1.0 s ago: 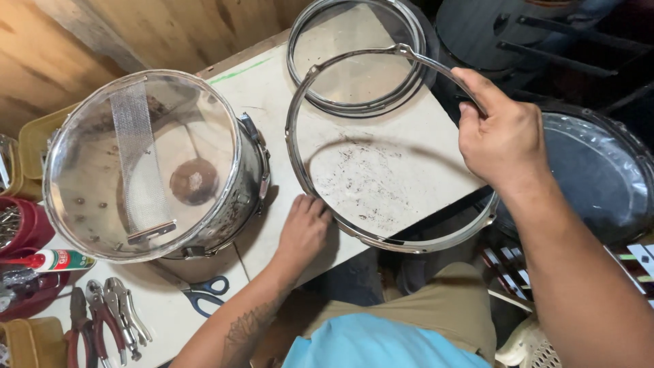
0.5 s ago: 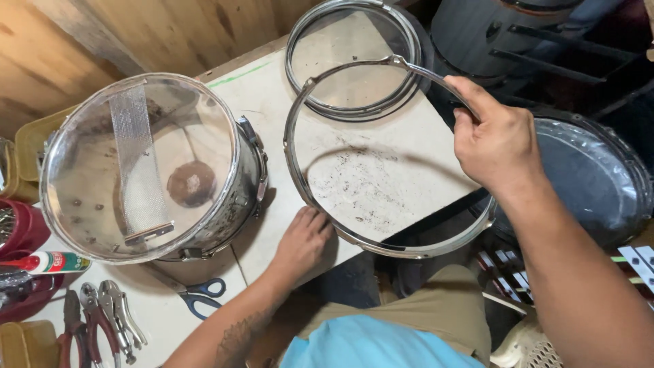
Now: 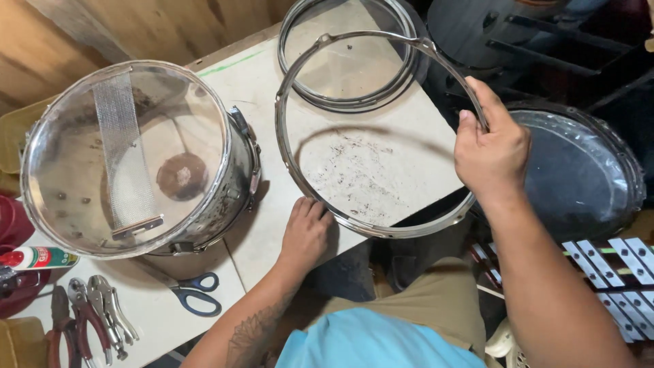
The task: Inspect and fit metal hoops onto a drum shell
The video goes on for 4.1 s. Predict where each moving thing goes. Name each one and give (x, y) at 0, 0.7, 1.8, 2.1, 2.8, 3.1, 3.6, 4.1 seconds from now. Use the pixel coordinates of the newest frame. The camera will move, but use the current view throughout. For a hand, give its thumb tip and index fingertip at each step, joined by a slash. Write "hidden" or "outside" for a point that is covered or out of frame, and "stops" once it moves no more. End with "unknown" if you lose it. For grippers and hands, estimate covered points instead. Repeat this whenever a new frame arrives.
chrome drum hoop with lug ears: (381, 134) (376, 129) (378, 129) (377, 129) (372, 128) (366, 126) (366, 127) (370, 134)
left hand: (326, 225)/(326, 221) (359, 236)/(364, 235) (345, 228)/(350, 227) (349, 234)/(354, 234) (338, 229)/(345, 227) (349, 229)/(356, 226) (342, 226)/(348, 223) (345, 235)/(348, 227)
right hand: (468, 115)/(471, 80) (465, 126)/(470, 93) (464, 132)/(474, 99) (468, 145)/(483, 116) (457, 156)/(475, 131) (453, 153)/(470, 127) (452, 157)/(469, 131) (455, 141)/(480, 111)

